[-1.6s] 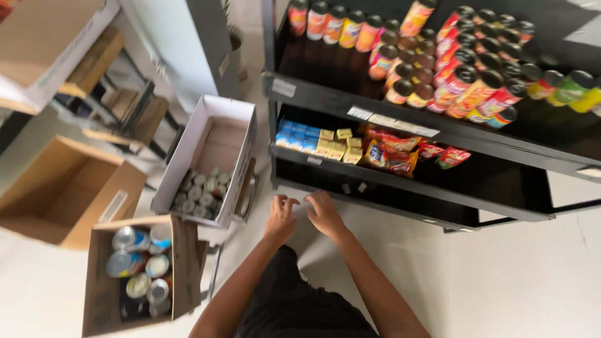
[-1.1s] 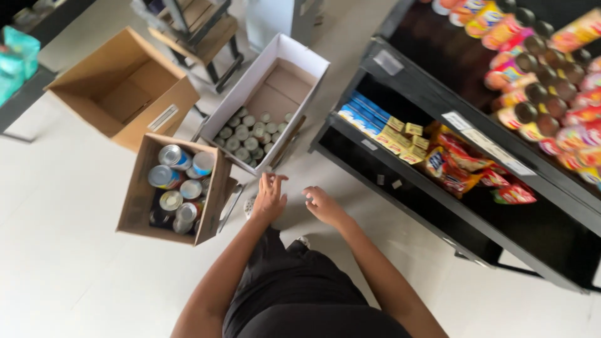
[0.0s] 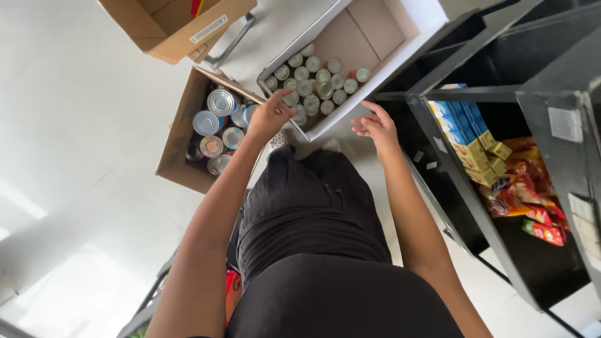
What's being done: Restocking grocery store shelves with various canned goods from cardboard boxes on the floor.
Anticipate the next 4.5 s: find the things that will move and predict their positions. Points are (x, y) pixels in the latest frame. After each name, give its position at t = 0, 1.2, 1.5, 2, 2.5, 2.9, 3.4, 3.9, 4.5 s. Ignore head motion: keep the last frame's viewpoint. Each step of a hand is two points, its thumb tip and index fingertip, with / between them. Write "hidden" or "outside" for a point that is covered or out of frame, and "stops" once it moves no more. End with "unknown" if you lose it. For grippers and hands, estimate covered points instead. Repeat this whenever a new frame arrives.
orange and yellow can with red logo: (324, 90) (324, 90) (324, 90) (324, 90) (324, 90) (324, 90) hidden hidden (300, 78)
orange Argentina can: hidden hidden hidden hidden hidden (314, 39) (328, 28) (327, 50) (327, 50)
left hand: (295, 111)/(292, 88) (298, 108)/(294, 98) (296, 103)/(286, 93) (293, 69)/(281, 55) (288, 64)/(278, 43) (287, 62)/(277, 44) (316, 91)/(307, 70) (313, 96)/(307, 75) (304, 87)/(294, 74)
right hand: (364, 121)/(362, 103) (354, 55)/(345, 54) (353, 76)/(347, 75) (305, 62)/(314, 41) (289, 56)/(311, 32) (304, 54)/(318, 20) (326, 57)/(324, 32) (314, 57)/(313, 42) (327, 51)/(324, 45)

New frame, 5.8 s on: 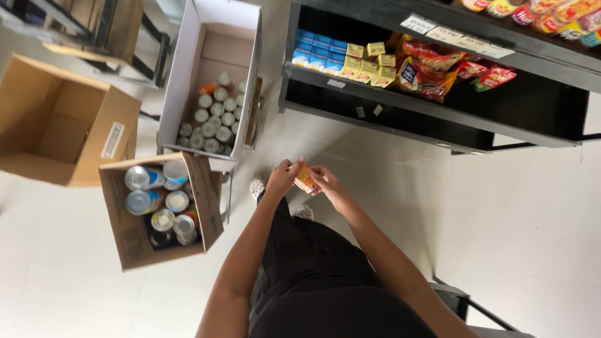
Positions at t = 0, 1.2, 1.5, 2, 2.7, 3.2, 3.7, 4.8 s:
orange and yellow can with red logo: (303, 177) (240, 167) (242, 180) (297, 230) (323, 215) (313, 165) (246, 123) (199, 134)
left hand: (302, 160)/(292, 170) (242, 191)/(237, 198) (250, 199)/(246, 202) (281, 219)/(275, 219) (305, 211)/(297, 208) (305, 167)/(300, 164) (264, 138)/(263, 137) (206, 156)/(216, 161)
right hand: (312, 172)/(306, 170) (270, 167)/(271, 168) (269, 174)/(269, 173) (305, 207)/(303, 205) (318, 199)/(308, 201) (319, 160)/(306, 165) (266, 136)/(267, 135) (251, 101)/(250, 100)

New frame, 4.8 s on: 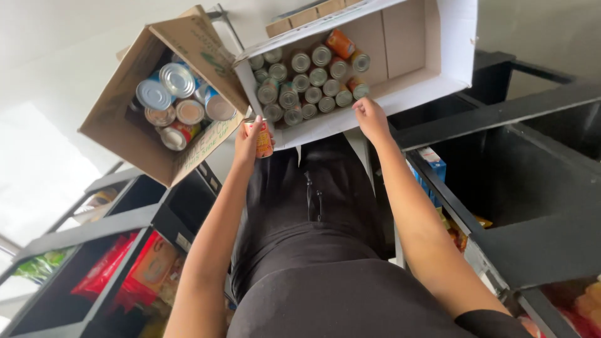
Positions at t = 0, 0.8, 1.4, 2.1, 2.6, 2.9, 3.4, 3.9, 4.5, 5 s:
orange and yellow can with red logo: (262, 139) (268, 150) (279, 143) (284, 145) (285, 134) (285, 134) (271, 117) (290, 118) (300, 99) hidden
yellow Argentina can: hidden hidden hidden hidden (294, 47) (307, 49) (312, 50) (331, 39) hidden hidden
left hand: (257, 117)/(261, 125) (279, 137)/(266, 135) (283, 127)/(282, 129) (278, 128)/(280, 129) (277, 118)/(282, 120) (276, 118)/(282, 121) (261, 114)/(262, 105) (290, 109)/(282, 107) (307, 112)/(299, 90) (312, 136)/(296, 120)
right hand: (356, 109)/(357, 106) (333, 111)/(336, 97) (337, 112)/(337, 88) (317, 82)/(315, 73) (295, 70)/(282, 47) (315, 62)/(308, 44) (330, 71)/(313, 50) (341, 60)/(332, 45) (332, 68)/(322, 54) (338, 82)/(332, 60)

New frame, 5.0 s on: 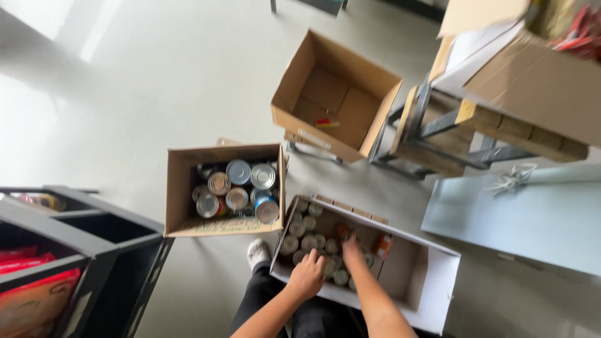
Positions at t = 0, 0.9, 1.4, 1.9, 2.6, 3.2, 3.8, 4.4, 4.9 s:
yellow Argentina can: hidden (332, 281) (324, 286) (327, 294) (326, 275) (309, 289) (299, 293) (319, 272) (326, 253)
orange Argentina can: (382, 245) (382, 245) (382, 245) (382, 245) (382, 245) (382, 245) (382, 245) (382, 245) (368, 246)
left hand: (323, 278)/(322, 258) (308, 301)/(314, 276) (330, 295)/(331, 277) (328, 300)/(329, 279) (337, 263)/(335, 263) (327, 278)/(321, 282) (316, 290)/(303, 286) (317, 250)/(324, 267) (328, 239)/(332, 249)
right hand: (348, 248)/(354, 232) (323, 301)/(324, 292) (314, 304)/(310, 296) (339, 309)/(341, 291) (348, 286)/(344, 288) (328, 286)/(326, 286) (367, 314)/(365, 316) (363, 268)/(368, 271) (358, 253)/(373, 250)

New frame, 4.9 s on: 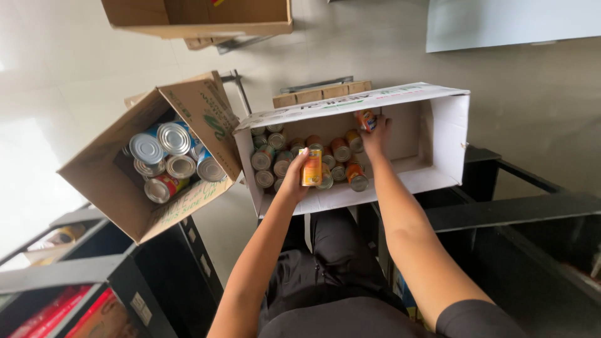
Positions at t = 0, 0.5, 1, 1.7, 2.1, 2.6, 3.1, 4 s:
yellow Argentina can: (312, 166) (316, 204) (344, 314) outside outside (309, 304) (389, 266) (359, 118)
orange Argentina can: (365, 119) (388, 222) outside outside outside outside outside (436, 145)
left hand: (305, 150)/(317, 156) (323, 202)/(329, 196) (353, 310)/(370, 312) outside outside (332, 303)/(322, 300) (421, 255)/(402, 269) (356, 132)/(366, 108)
right hand: (360, 130)/(376, 116) (387, 226)/(401, 195) outside outside outside outside/(337, 331) (406, 301)/(405, 293) (418, 139)/(431, 137)

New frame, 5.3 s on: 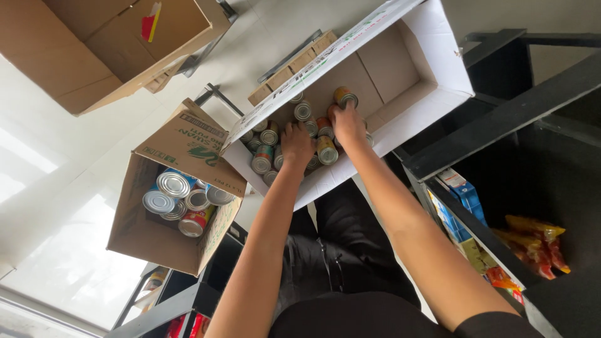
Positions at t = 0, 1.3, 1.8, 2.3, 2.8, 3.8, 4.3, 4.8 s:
orange and yellow can with red logo: (326, 150) (415, 325) outside outside outside outside hidden hidden
left hand: (314, 143)/(300, 127) outside outside outside outside outside outside (361, 247)/(373, 239)
right hand: (335, 117)/(337, 112) outside outside outside outside outside outside (430, 286)/(437, 278)

